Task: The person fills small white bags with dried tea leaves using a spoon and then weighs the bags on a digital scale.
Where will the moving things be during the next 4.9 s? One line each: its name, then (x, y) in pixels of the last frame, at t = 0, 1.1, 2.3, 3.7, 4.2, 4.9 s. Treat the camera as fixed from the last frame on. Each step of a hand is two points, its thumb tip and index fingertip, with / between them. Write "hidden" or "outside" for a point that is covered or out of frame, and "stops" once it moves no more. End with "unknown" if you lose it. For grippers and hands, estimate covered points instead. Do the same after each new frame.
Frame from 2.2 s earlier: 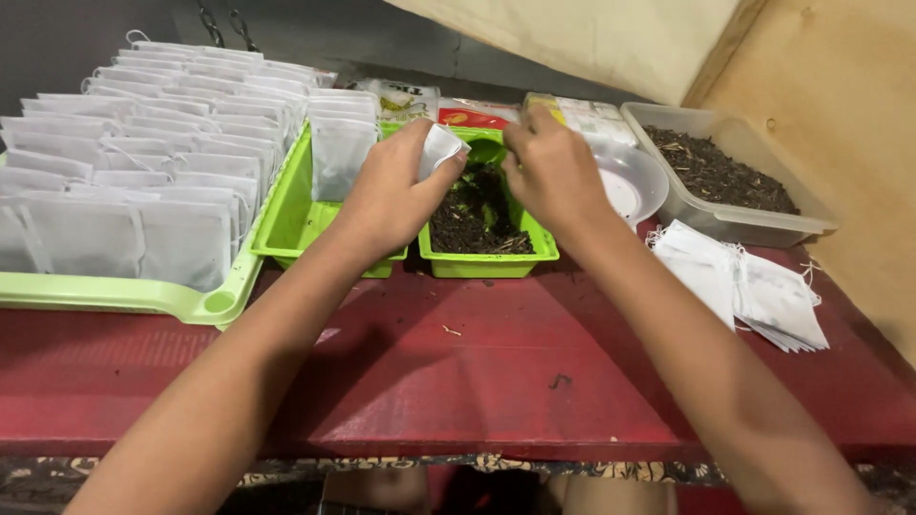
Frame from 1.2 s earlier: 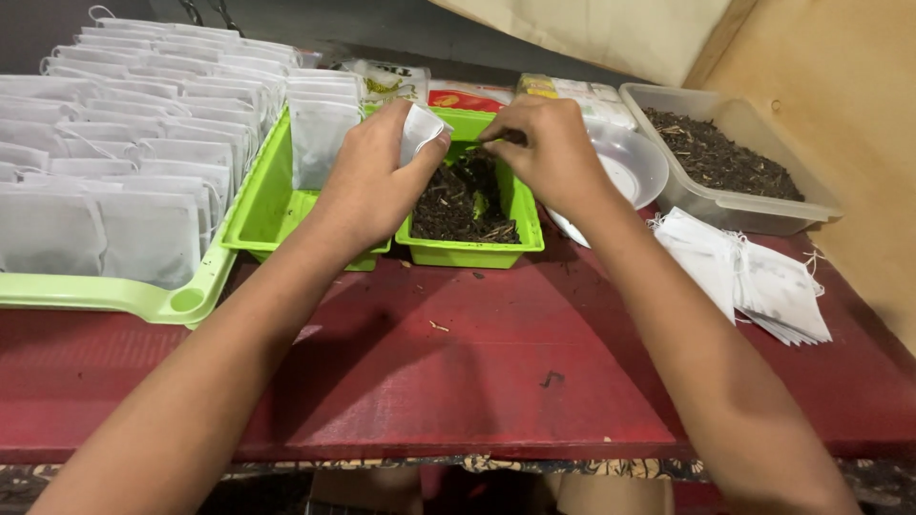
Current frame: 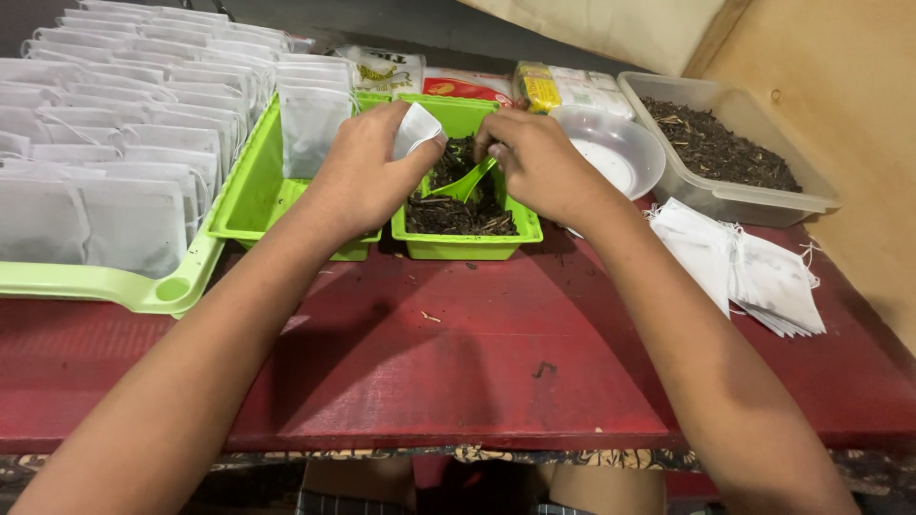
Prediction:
green plastic spoon: (465, 183) (486, 179) (517, 146) (499, 115) (500, 67) (486, 159)
small white drawstring bag: (417, 132) (414, 130) (433, 168) (429, 142) (420, 130) (422, 138)
left hand: (436, 143)/(420, 139) (434, 139)/(423, 133) (449, 189)/(450, 119) (451, 168)/(437, 123) (446, 142)/(446, 108) (458, 153)/(438, 112)
right hand: (490, 150)/(473, 148) (495, 147)/(482, 154) (563, 99)/(533, 104) (480, 109)/(501, 95) (525, 63)/(555, 40) (505, 139)/(509, 133)

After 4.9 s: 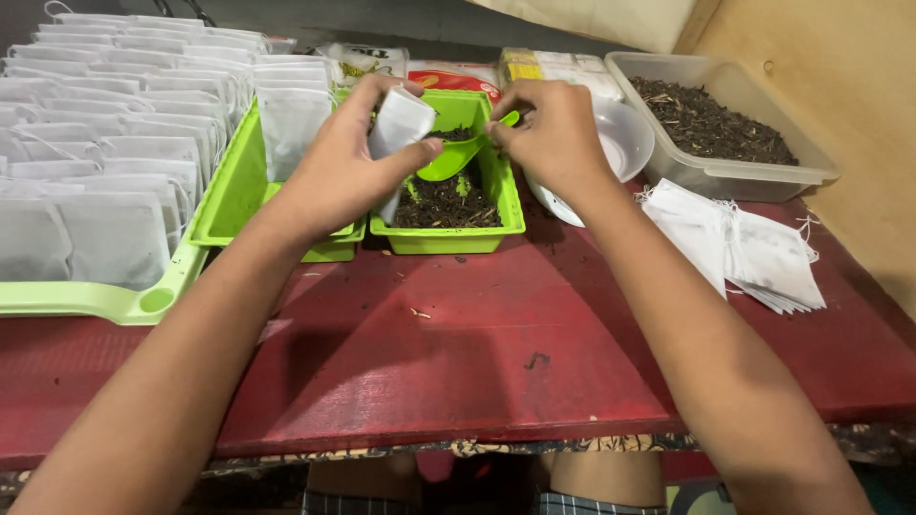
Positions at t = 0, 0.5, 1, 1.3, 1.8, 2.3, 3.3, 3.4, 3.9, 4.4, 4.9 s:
small white drawstring bag: (399, 133) (428, 134) (441, 91) (449, 97) (464, 106) (461, 116) (466, 151) (470, 150) (470, 154) (592, 90) (614, 124)
left hand: (436, 146)/(415, 106) (410, 118)/(406, 108) (452, 164)/(445, 112) (448, 156)/(444, 102) (457, 167)/(449, 153) (458, 167)/(455, 141) (462, 187)/(461, 157) (465, 191)/(463, 159) (457, 156)/(453, 143) (572, 59)/(547, 86) (598, 98)/(588, 94)
right hand: (489, 129)/(492, 122) (482, 104)/(446, 122) (462, 124)/(448, 111) (465, 161)/(455, 143) (475, 160)/(486, 157) (468, 174)/(486, 156) (468, 164)/(471, 135) (473, 161)/(478, 135) (475, 170)/(474, 141) (608, 77)/(635, 57) (639, 117)/(630, 117)

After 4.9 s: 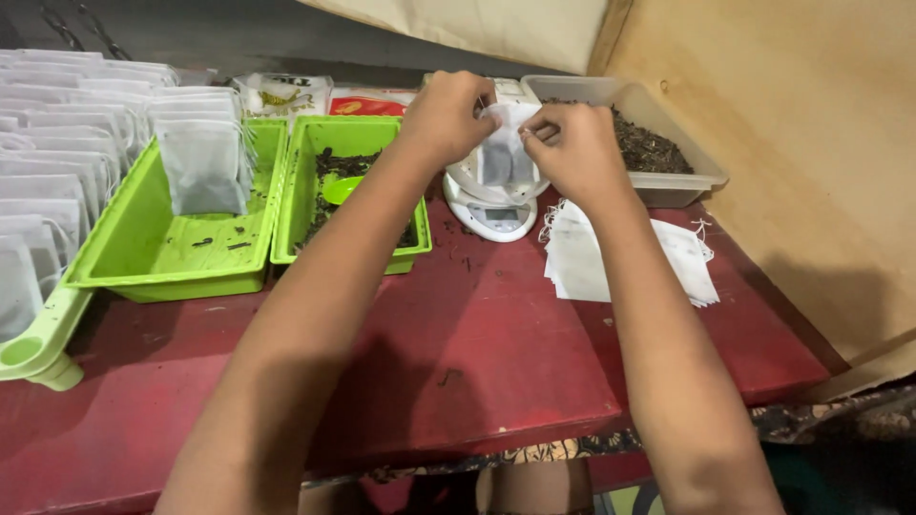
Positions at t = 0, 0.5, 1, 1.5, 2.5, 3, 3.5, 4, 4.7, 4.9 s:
small white drawstring bag: (505, 146) (501, 155) (502, 159) (497, 167) stops
left hand: (494, 121)/(485, 118) (483, 126)/(476, 98) (481, 125)/(471, 119) (485, 122)/(472, 119) (480, 120)/(473, 122) (481, 117)/(472, 115) (485, 121)/(475, 116) stops
right hand: (528, 138)/(521, 138) (544, 130)/(540, 123) (566, 134)/(559, 129) (547, 132)/(535, 134) (562, 96)/(553, 133) (563, 105)/(558, 137) (550, 112)/(550, 129) (542, 115)/(543, 134) (540, 118)/(542, 140) (540, 122)/(541, 137)

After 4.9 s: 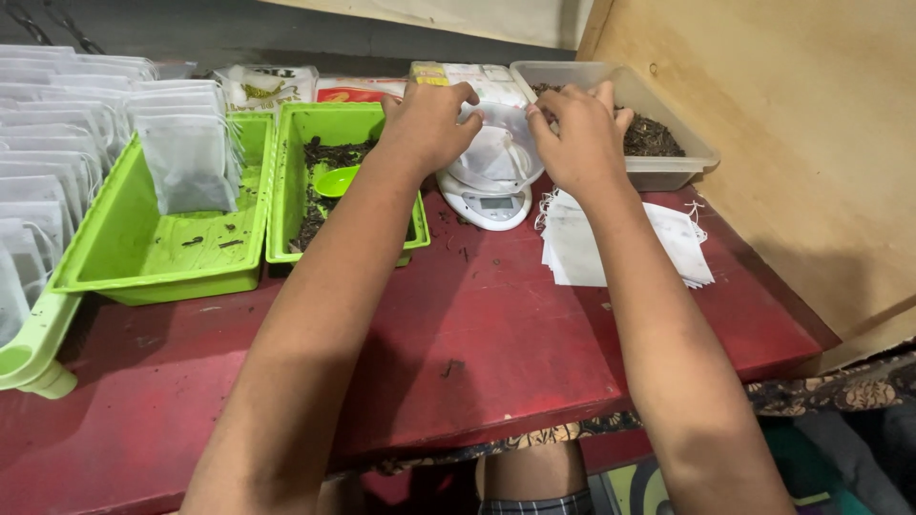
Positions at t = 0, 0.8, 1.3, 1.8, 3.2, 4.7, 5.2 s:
small white drawstring bag: (491, 154) (491, 154) (494, 155) (490, 153) (167, 168) (173, 168) (198, 180)
left hand: (480, 114)/(471, 103) (478, 116)/(469, 110) (482, 112)/(470, 106) (475, 132)/(483, 119) (117, 138)/(138, 123) (189, 194)/(146, 172) (169, 199)/(172, 174)
right hand: (533, 108)/(533, 123) (528, 116)/(524, 126) (516, 106)/(507, 135) (503, 111)/(501, 150) (196, 139)/(179, 128) (173, 180)/(202, 190) (495, 106)/(482, 114)

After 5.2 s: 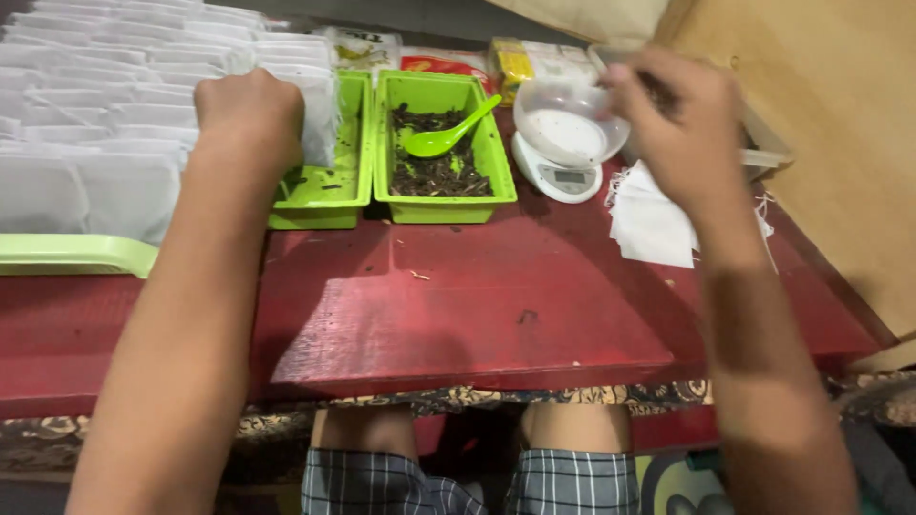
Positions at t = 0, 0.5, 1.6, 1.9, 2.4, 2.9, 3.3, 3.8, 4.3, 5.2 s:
small white drawstring bag: (309, 126) (284, 122) stops
small white drawstring bag: hidden hidden (697, 214) (701, 212) (710, 194) (667, 219) (550, 110) (415, 93) (402, 103) (387, 97)
left hand: (285, 140)/(285, 118) (562, 157)/(558, 145) (679, 199)/(677, 187) (686, 196)/(677, 182) (690, 210)/(724, 186) (664, 289)/(734, 157) (511, 140)/(558, 53) (460, 125)/(417, 29) (429, 117)/(397, 59) (409, 93)/(384, 67)
right hand: (613, 74)/(596, 81) (708, 205)/(717, 176) (710, 200)/(714, 180) (734, 185)/(743, 160) (730, 193)/(707, 188) (682, 226)/(677, 207) (579, 121)/(579, 107) (451, 82)/(429, 80) (420, 62)/(417, 75) (448, 86)/(435, 63)

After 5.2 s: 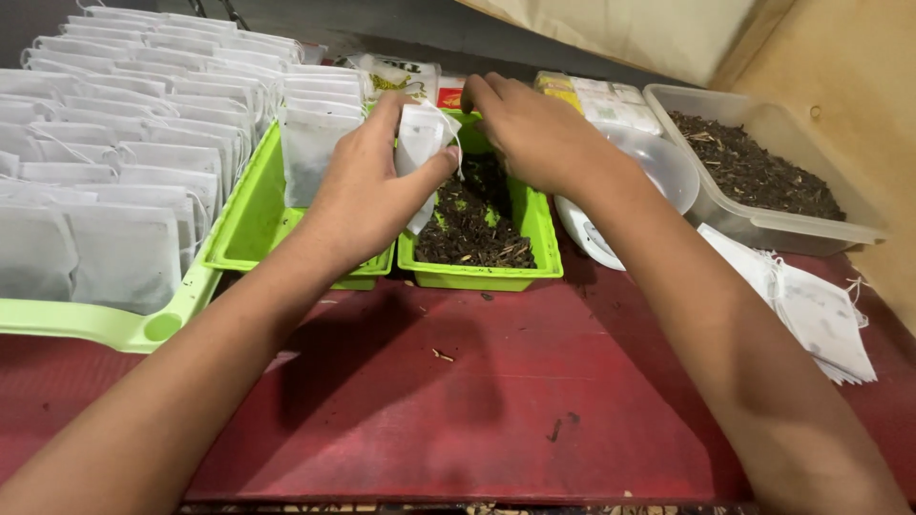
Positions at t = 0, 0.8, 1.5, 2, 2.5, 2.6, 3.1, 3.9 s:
green plastic spoon: hidden hidden (480, 172) (489, 147) (484, 162) (490, 149) (491, 176) (467, 181)
left hand: (451, 153)/(424, 119) (463, 179)/(436, 154) (451, 166)/(438, 144) (445, 163)/(440, 129) (446, 164)/(437, 134) stops
right hand: (494, 136)/(481, 110) (540, 136)/(502, 116) (539, 167)/(536, 180) (530, 135)/(518, 117) (518, 126)/(500, 136) (516, 118)/(514, 125) (506, 131)/(527, 148) (497, 155)/(472, 163)

